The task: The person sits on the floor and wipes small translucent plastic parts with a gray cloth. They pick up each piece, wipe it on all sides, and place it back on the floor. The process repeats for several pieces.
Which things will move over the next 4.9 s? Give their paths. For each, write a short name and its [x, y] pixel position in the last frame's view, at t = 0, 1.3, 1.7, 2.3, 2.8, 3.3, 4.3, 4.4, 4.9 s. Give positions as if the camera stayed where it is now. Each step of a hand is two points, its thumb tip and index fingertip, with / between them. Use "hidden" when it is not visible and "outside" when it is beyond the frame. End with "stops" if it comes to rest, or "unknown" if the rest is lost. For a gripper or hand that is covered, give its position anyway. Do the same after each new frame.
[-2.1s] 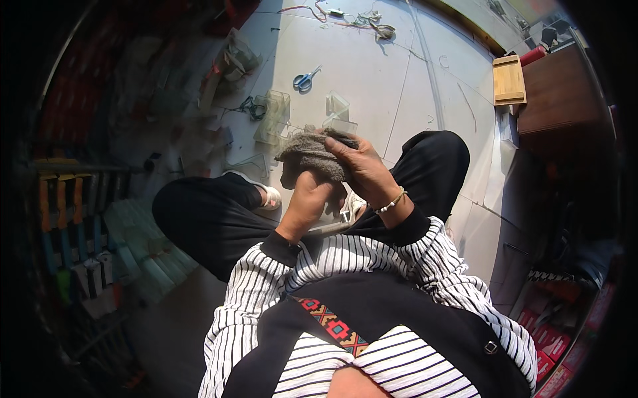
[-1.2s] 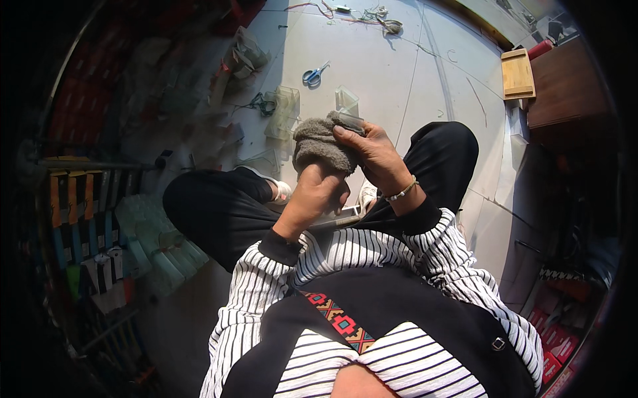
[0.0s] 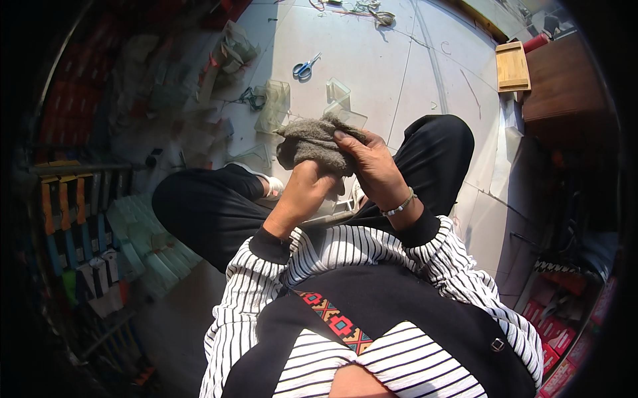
gray cloth: [314, 144] [344, 118] [348, 116] [316, 142] [315, 169] [313, 173] [426, 105] [419, 107] [345, 131]
translucent Z-shaped plastic stand: [337, 134] [349, 150] [348, 149] [351, 110] [312, 113] [292, 108] [246, 152] [246, 153] [271, 124]
left hand: [338, 173]/[338, 179] [336, 161]/[339, 169] [335, 164]/[340, 175] [321, 161]/[326, 156] [313, 109]/[322, 121] [284, 96]/[296, 106] [220, 119]/[230, 118] [221, 117]/[230, 118] [254, 93]/[271, 108]
right hand: [341, 133]/[327, 130] [369, 96]/[357, 95] [374, 95]/[364, 88] [341, 127]/[330, 124] [311, 156]/[309, 155] [312, 168]/[317, 155] [497, 99]/[456, 75] [497, 104]/[457, 75] [284, 167]/[306, 160]

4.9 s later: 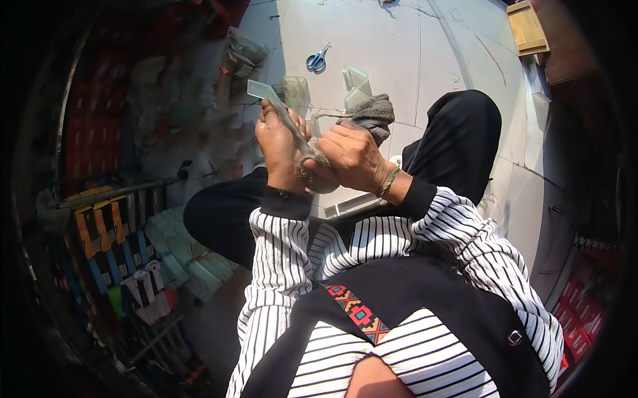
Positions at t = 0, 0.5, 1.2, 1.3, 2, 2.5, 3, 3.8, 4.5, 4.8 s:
gray cloth: [364, 121] [347, 144] [347, 136] [352, 130] [446, 62] [341, 146] [413, 85] [462, 94] [472, 111] [478, 104]
translucent Z-shaped plastic stand: [289, 124] [278, 112] [288, 94] [281, 100] [292, 130] [309, 146] [309, 102] [345, 102] [359, 104] [358, 90]
left hand: [266, 98]/[286, 109] [270, 74]/[288, 96] [273, 80]/[314, 74] [291, 81]/[321, 74] [243, 126]/[265, 117] [254, 134]/[277, 139] [305, 128]/[308, 127] [343, 120]/[341, 125] [356, 119]/[352, 115] [361, 115]/[359, 111]
right hand: [307, 166]/[330, 156] [319, 177]/[322, 162] [354, 67]/[343, 89] [354, 62]/[342, 86] [482, 39]/[458, 20] [336, 104]/[330, 121] [430, 48]/[412, 54] [507, 58]/[521, 35] [536, 64]/[518, 63] [536, 68]/[516, 68]

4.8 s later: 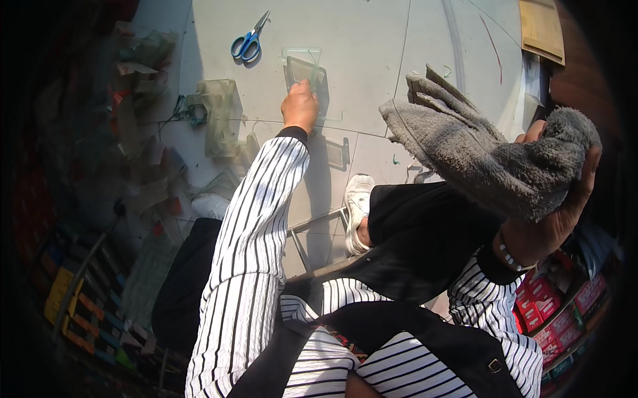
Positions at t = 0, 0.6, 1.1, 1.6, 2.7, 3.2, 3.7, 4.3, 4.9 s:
gray cloth: [493, 154] [488, 169] [490, 145] [425, 115] [343, 141] [166, 217] [291, 163] [165, 179] [211, 254]
translucent Z-shaped plastic stand: [309, 95] [324, 108] stops
translucent Z-shaped plastic stand: hidden [229, 119] [236, 108] [365, 110] [324, 230] [200, 243] [84, 219] [85, 243] [103, 200]
left hand: [311, 94]/[308, 89] [237, 115]/[233, 117] [232, 117]/[230, 118] [329, 165]/[322, 164] [309, 275]/[308, 256] [198, 212]/[186, 170] [107, 241]/[116, 227] [123, 255]/[127, 235] [196, 233]/[191, 233]
right hand: [591, 171]/[564, 132] [579, 184]/[567, 142] [570, 160]/[572, 122] [468, 73]/[418, 71] [342, 93]/[313, 84] [228, 215]/[144, 213] [199, 49]/[223, 62] [189, 204]/[179, 173] [170, 262]/[167, 207]

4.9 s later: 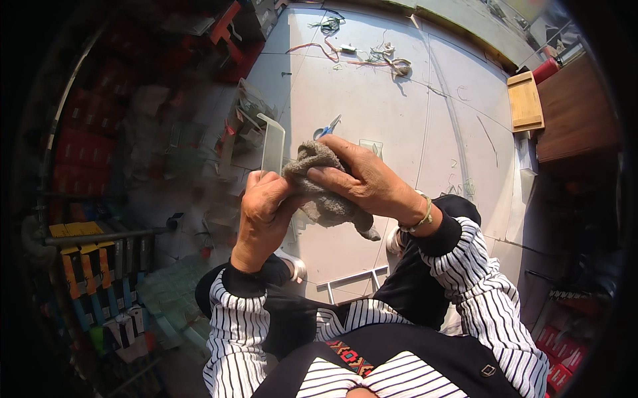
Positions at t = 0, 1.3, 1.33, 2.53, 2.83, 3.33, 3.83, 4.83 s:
gray cloth: [324, 184] [354, 139] [342, 147] [326, 184] [353, 149] [317, 134] [328, 132] [330, 143]
translucent Z-shaped plastic stand: [272, 149] [304, 181] [304, 180] [296, 179] [322, 181] [303, 178] [319, 169] [314, 150]
left hand: [303, 195]/[306, 188] [304, 194]/[300, 201] [303, 192]/[300, 200] [312, 191]/[312, 171] [321, 202]/[312, 183] [321, 189]/[320, 180] [322, 190]/[322, 182] [322, 172]/[323, 168]
right hand: [311, 173]/[311, 162] [352, 122]/[352, 113] [342, 141]/[340, 127] [321, 147]/[315, 146] [351, 116]/[339, 115] [310, 154]/[305, 136] [329, 130]/[324, 121] [349, 115]/[333, 139]

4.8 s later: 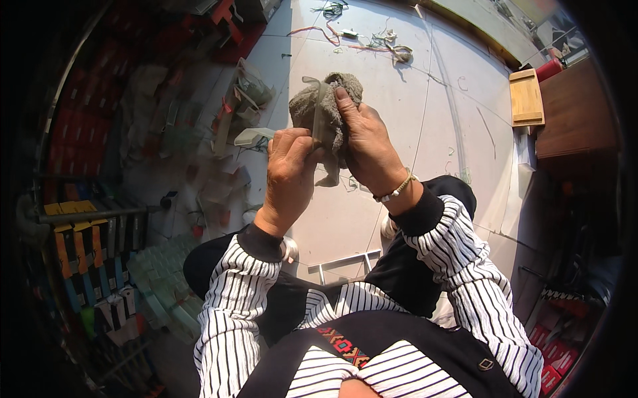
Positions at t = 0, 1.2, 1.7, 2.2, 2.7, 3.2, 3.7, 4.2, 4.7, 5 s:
gray cloth: [324, 117] [299, 103] [322, 121] [318, 116] [331, 130] [322, 106] [300, 140] [298, 153] [301, 137] [293, 184]
translucent Z-shaped plastic stand: [307, 124] hidden [302, 106] [322, 110] [292, 98] [300, 97] [282, 122] [270, 117] [248, 124] [261, 107]
left hand: [314, 147]/[316, 142] [295, 138]/[294, 128] [293, 132]/[299, 131] [311, 139]/[314, 133] [277, 126]/[287, 136] [278, 122]/[284, 104] [295, 116]/[304, 101] [273, 107]/[285, 97] [249, 110]/[259, 103] [268, 115]/[275, 104]
right hand: [345, 90]/[327, 114] [296, 141]/[283, 113] [350, 82]/[318, 92] [341, 86]/[321, 91] [348, 83]/[331, 108] [342, 97]/[317, 94] [298, 164]/[285, 160] [296, 181]/[289, 175] [301, 169]/[300, 144] [293, 182]/[298, 165]

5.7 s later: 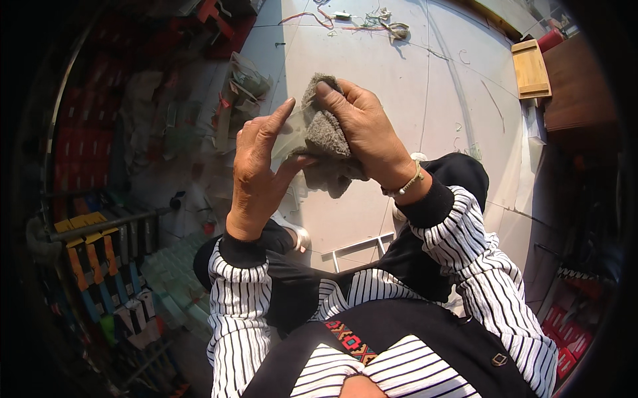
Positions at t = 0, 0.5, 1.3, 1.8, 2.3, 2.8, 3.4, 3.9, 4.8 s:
gray cloth: [325, 134] [344, 120] [322, 128] [342, 166] [376, 115] [334, 167] [314, 171] [313, 126] [302, 132]
translucent Z-shaped plastic stand: [294, 134] [283, 140] [298, 153] [302, 153] [302, 153] [265, 132] [275, 159] [248, 122] [282, 104]
left hand: [309, 158]/[293, 102] [298, 158]/[275, 113] [308, 160]/[298, 126] [307, 159]/[300, 124] [308, 160]/[303, 126] [283, 142]/[254, 114] [304, 184]/[260, 132] [245, 138]/[233, 112] [277, 123]/[267, 90]
right hand: [323, 86]/[311, 96] [353, 91]/[332, 99] [326, 127]/[326, 118] [321, 124]/[323, 121] [329, 134]/[333, 128] [316, 142]/[318, 136] [304, 125]/[287, 145] [341, 79]/[306, 94] [282, 129]/[264, 124]

